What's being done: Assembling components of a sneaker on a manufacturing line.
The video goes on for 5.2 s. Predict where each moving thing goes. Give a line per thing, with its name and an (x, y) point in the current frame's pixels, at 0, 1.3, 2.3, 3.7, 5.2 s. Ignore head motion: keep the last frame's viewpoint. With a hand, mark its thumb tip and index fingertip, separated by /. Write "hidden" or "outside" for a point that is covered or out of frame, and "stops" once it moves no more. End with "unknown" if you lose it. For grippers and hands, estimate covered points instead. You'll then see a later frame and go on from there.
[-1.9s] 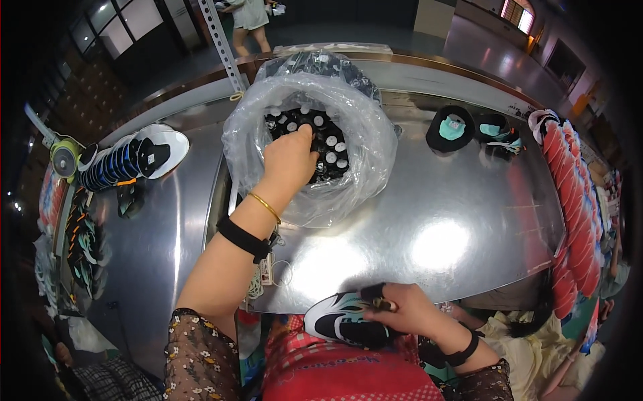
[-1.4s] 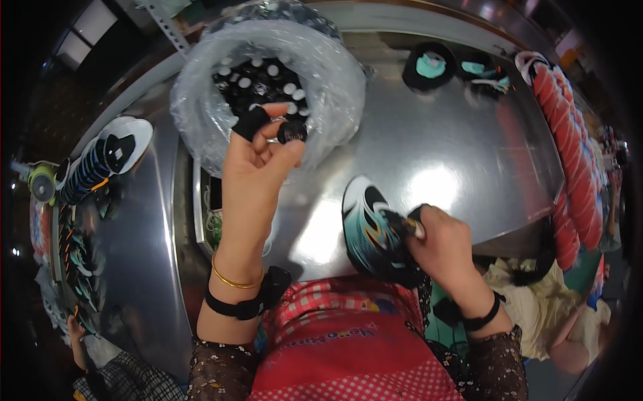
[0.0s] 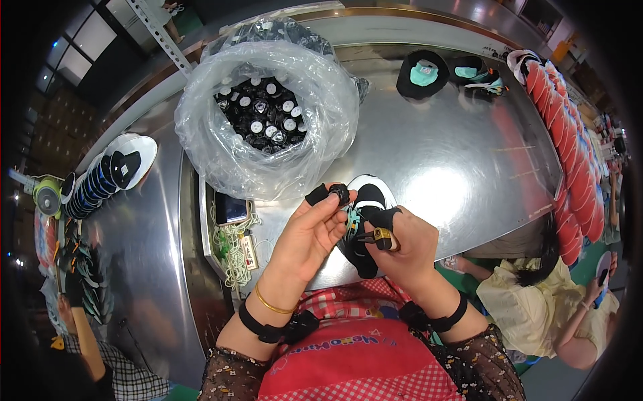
round black lacing dial: (340, 194) (373, 222) (358, 204) hidden hidden
yellow and black snips: (379, 239) (392, 242) (409, 241) (402, 214) (419, 225)
left hand: (331, 197)/(335, 188) (370, 230)/(362, 206) (355, 208)/(359, 190) (377, 231)/(365, 190) (391, 209)/(391, 207)
right hand: (367, 239)/(381, 226) (392, 250)/(395, 247) (391, 223)/(403, 221) (378, 212)/(391, 200) (410, 203)/(414, 200)

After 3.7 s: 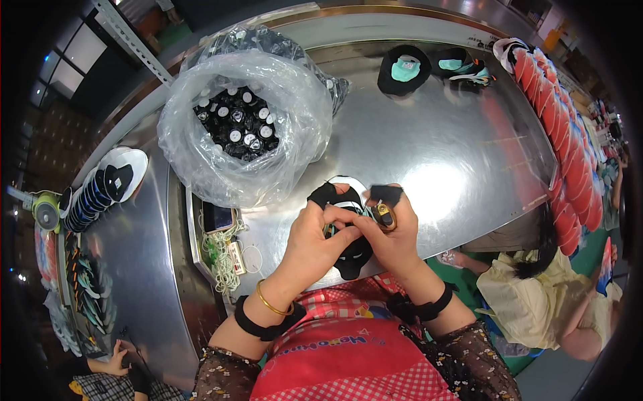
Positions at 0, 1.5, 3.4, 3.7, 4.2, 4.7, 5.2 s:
black, teal and white sneaker upper: (348, 231) (355, 224) (343, 227) (330, 238) (325, 237) stops
yellow and black snips: (383, 215) (401, 225) (444, 196) (440, 199) (403, 210) (392, 211) (370, 212)
left hand: (358, 232)/(345, 191) (371, 210)/(370, 208) (393, 212)/(386, 205) (350, 199)/(346, 200) (346, 211)/(345, 209) stops
right hand: (358, 214)/(371, 200) (391, 203)/(394, 200) (415, 196)/(415, 191) (420, 186)/(425, 178) (364, 212)/(368, 208) (361, 216)/(363, 211) (384, 221)/(379, 207)

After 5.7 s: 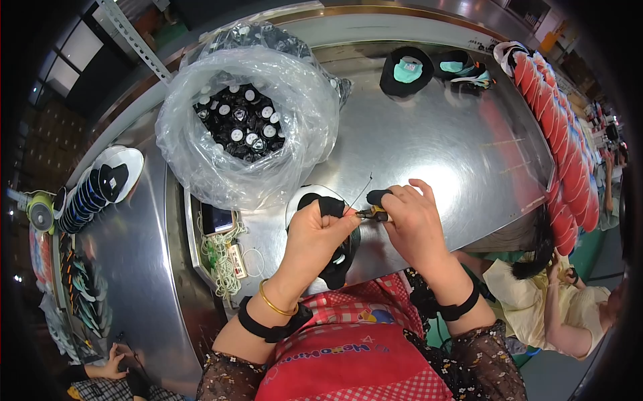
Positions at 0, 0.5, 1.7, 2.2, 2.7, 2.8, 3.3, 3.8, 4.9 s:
black, teal and white sneaker upper: (328, 241) (354, 258) (343, 240) (343, 243) (343, 243) (342, 240) (334, 222) (333, 236) (327, 228)
yellow and black snips: (375, 214) (467, 142) (390, 207) (392, 209) (396, 212) (394, 208) (388, 202) (403, 208) (376, 232)
left hand: (354, 218)/(349, 217) (355, 231)/(364, 236) (364, 211)/(370, 229) (367, 214)/(372, 227) (372, 216)/(376, 229) (370, 220)/(375, 233) (364, 224)/(369, 236) (341, 211)/(351, 233) (346, 237)/(343, 254)
right hand: (392, 214)/(386, 206) (462, 145)/(468, 145) (374, 213)/(372, 198) (373, 215)/(373, 210) (376, 218)/(381, 215) (381, 208)/(385, 203) (374, 205)/(379, 201) (374, 221)/(369, 205) (389, 211)/(359, 218)

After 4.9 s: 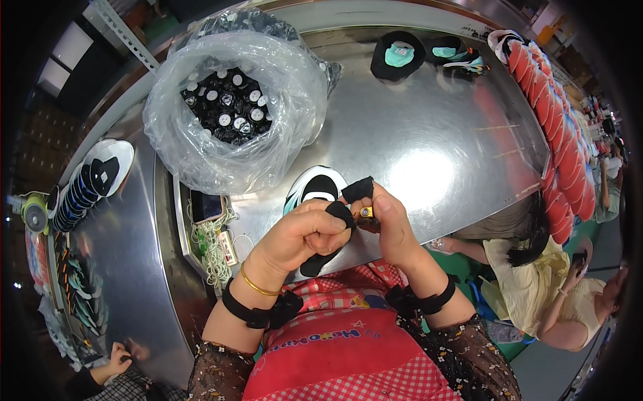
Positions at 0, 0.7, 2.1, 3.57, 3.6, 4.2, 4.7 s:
black, teal and white sneaker upper: (315, 211) (316, 209) (337, 228) (323, 212) (325, 212) (321, 187) (337, 191)
yellow and black snips: (367, 214) (365, 215) (381, 235) (381, 228) (382, 230) (406, 217) (388, 252)
left hand: (335, 218)/(333, 236) (337, 216)/(328, 234) (333, 175)/(328, 178) (302, 212)/(318, 206) (300, 210)/(316, 204) (306, 209)/(326, 191) (290, 217)/(313, 192)
right hand: (379, 192)/(349, 200) (374, 195)/(347, 199) (348, 246)/(350, 238) (356, 229)/(357, 215) (350, 238)/(353, 223) (364, 217)/(373, 198) (348, 233)/(362, 193)

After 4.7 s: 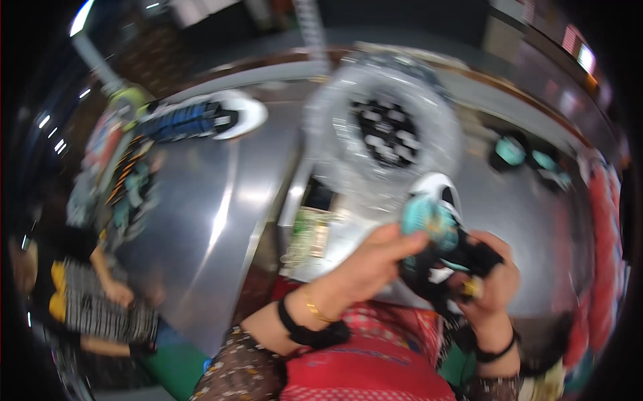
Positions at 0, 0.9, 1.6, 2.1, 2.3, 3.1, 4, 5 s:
black, teal and white sneaker upper: (434, 241) (184, 200) (184, 200) (184, 200) hidden hidden hidden hidden
black, teal and white sneaker upper: (508, 151) (516, 161) (441, 273) (428, 253) (424, 254) (424, 254) (427, 255) (432, 256)
round black lacing dial: hidden hidden hidden hidden hidden (411, 210) (415, 216) (424, 242)
yellow and black snips: (469, 289) (495, 174) (524, 299) (419, 280) (426, 273) (443, 252) (444, 257) (484, 263)
left hand: (423, 234)/(439, 227) (411, 243)/(418, 225) (421, 262)/(419, 266) (421, 166)/(412, 155) (419, 155)/(415, 144) (403, 211)/(407, 200) (410, 219)/(415, 212) (422, 263)/(423, 247)
right hand: (451, 264)/(472, 242) (499, 179)/(500, 176) (515, 283)/(516, 279) (424, 281)/(421, 271) (421, 271)/(422, 263) (428, 240)/(433, 238) (421, 252)/(438, 255) (461, 254)/(465, 247)

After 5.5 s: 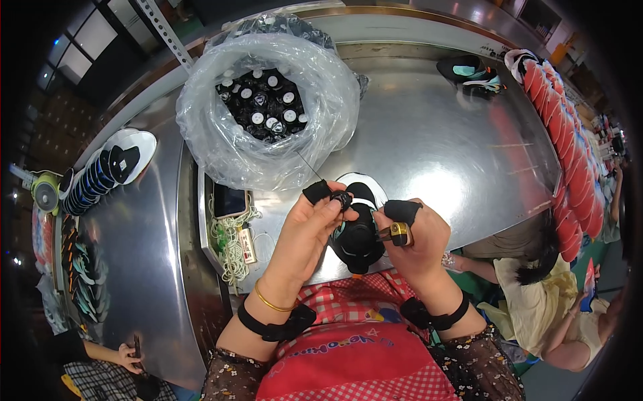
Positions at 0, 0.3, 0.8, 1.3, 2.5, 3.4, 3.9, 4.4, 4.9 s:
black, teal and white sneaker upper: (358, 225) (359, 225) (362, 226) (366, 227) (366, 227) (373, 225) (367, 228) stops
round black lacing dial: (341, 200) (345, 202) (354, 207) (350, 203) (355, 205) hidden hidden hidden hidden
yellow and black snips: (396, 235) (385, 240) (381, 240) (399, 228) (397, 230) (444, 191) (399, 218) (412, 204) (414, 203)
left hand: (336, 202)/(341, 186) (339, 203)/(344, 186) (350, 210)/(355, 189) (348, 210)/(333, 177) (354, 212)/(336, 178) (368, 194)/(367, 192) (371, 209)/(371, 207) (366, 203)/(367, 198) (373, 202)/(376, 202)
right hand: (376, 215)/(388, 210) (378, 227)/(383, 218) (381, 231)/(383, 223) (374, 232)/(382, 229) (377, 231)/(378, 227) (417, 178)/(423, 175) (397, 200)/(399, 194) (384, 207)/(384, 198) (382, 207)/(382, 204)

